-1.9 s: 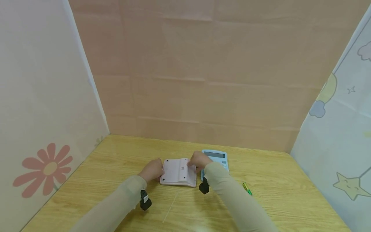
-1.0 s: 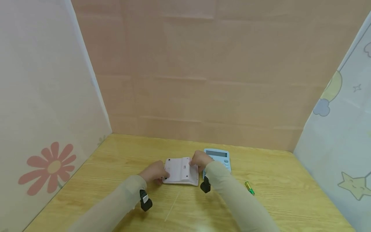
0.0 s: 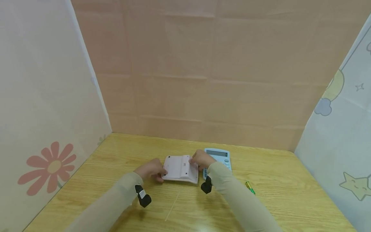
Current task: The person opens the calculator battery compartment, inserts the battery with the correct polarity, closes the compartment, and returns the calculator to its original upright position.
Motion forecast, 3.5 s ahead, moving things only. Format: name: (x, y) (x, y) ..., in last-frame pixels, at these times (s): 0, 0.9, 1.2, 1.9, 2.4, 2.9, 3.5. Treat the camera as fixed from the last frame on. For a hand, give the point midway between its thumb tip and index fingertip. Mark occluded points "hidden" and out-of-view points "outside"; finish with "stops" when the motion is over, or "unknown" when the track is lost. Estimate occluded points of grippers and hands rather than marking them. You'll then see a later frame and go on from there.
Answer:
pink calculator: (180, 169) (181, 161) (181, 157) (181, 153) (179, 150) (181, 151) (182, 153)
small pink battery cover: (187, 165) (187, 157) (186, 153) (188, 154) (186, 155) hidden hidden
left hand: (167, 177) (169, 168) (167, 164) (167, 158) (165, 155) stops
right hand: (193, 165) (198, 152) (200, 151) (201, 146) (201, 142) (201, 145) (202, 145)

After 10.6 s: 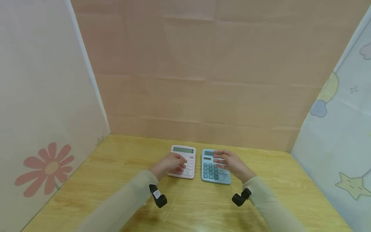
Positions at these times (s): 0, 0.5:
left hand: (188, 164) (203, 170)
right hand: (220, 155) (238, 151)

